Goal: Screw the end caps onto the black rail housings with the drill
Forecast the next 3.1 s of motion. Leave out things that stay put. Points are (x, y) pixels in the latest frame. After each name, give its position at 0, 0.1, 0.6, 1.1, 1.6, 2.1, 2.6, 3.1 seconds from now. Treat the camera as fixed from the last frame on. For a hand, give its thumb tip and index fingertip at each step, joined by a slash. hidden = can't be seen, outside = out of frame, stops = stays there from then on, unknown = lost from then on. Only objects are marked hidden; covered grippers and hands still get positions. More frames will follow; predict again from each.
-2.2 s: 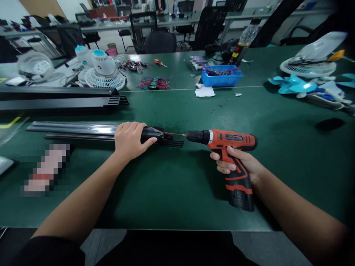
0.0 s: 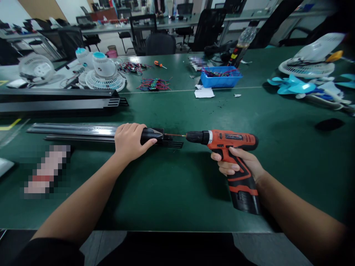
left hand: (156, 138)/(147, 130) (156, 138)/(147, 130) (156, 138)/(147, 130) (156, 138)/(147, 130) (156, 137)/(146, 130) (147, 137)/(146, 126) (135, 135)/(141, 127) (138, 135)/(134, 121)
right hand: (225, 149)/(218, 152) (226, 150)/(219, 153) (226, 151)/(221, 156) (231, 142)/(211, 155) (230, 146)/(222, 160) (227, 147)/(216, 157) (225, 146)/(212, 154) (224, 144)/(212, 152)

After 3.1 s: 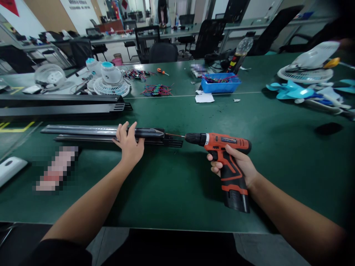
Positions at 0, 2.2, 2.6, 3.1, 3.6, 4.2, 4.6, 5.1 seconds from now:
orange and black cordless drill: (225, 151) (221, 155) (221, 155) (222, 156) (231, 152) (239, 150) (241, 155) (247, 157)
right hand: (222, 146)/(211, 154) (216, 149)/(206, 157) (216, 149)/(206, 155) (217, 152)/(206, 163) (229, 157)/(211, 157) (221, 161)/(209, 149) (225, 175)/(209, 160) (242, 181)/(214, 163)

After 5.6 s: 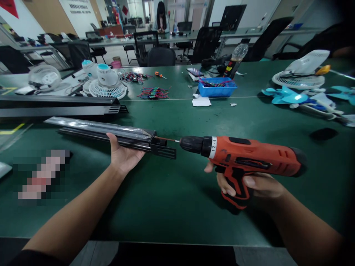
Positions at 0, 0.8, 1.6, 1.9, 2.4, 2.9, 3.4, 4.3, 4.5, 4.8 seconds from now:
orange and black cordless drill: (244, 160) (250, 167) (250, 168) (250, 166) stops
left hand: (109, 124)/(133, 126) (113, 129)/(132, 127) (118, 128)/(137, 129) (118, 129)/(138, 130) (114, 129)/(138, 128) stops
right hand: (245, 183)/(212, 169) (242, 190)/(219, 154) (248, 196)/(217, 179) (248, 190)/(217, 177) (249, 188)/(219, 177) (243, 187)/(219, 178) stops

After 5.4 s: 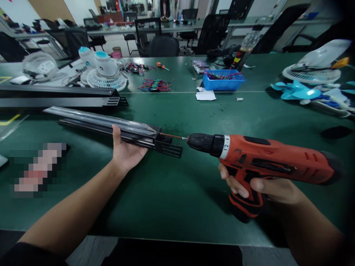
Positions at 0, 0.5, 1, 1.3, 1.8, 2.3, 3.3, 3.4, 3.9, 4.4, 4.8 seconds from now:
orange and black cordless drill: (260, 163) (260, 163) (258, 162) (257, 163) (261, 166) (255, 159) (253, 155) (254, 155) (258, 156) (253, 155) (252, 155)
long black rail housing: (114, 129) (114, 129) (115, 129) (114, 129) (113, 130) (106, 128) (109, 129) stops
left hand: (113, 120)/(138, 122) (112, 120)/(138, 122) (114, 120)/(137, 121) (114, 121)/(138, 122) (116, 122)/(135, 122) (108, 120)/(128, 120) (111, 119)/(130, 121) (111, 119)/(131, 122) (112, 119)/(133, 120) stops
right hand: (256, 188)/(221, 173) (253, 186)/(221, 173) (256, 183)/(221, 175) (254, 182)/(220, 174) (251, 187)/(222, 175) (230, 179)/(217, 168) (228, 174)/(216, 165) (228, 172)/(216, 165) (228, 171)/(218, 166) stops

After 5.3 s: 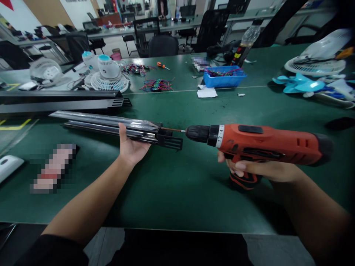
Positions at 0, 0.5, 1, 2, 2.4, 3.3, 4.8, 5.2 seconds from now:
orange and black cordless drill: (257, 149) (259, 150) stops
right hand: (230, 163)/(218, 158) (232, 164)/(220, 159) (231, 165)/(221, 161) (231, 168)/(224, 164) (232, 169)/(223, 164) (231, 169)/(223, 164) (236, 169)/(224, 164) (235, 167)/(224, 164)

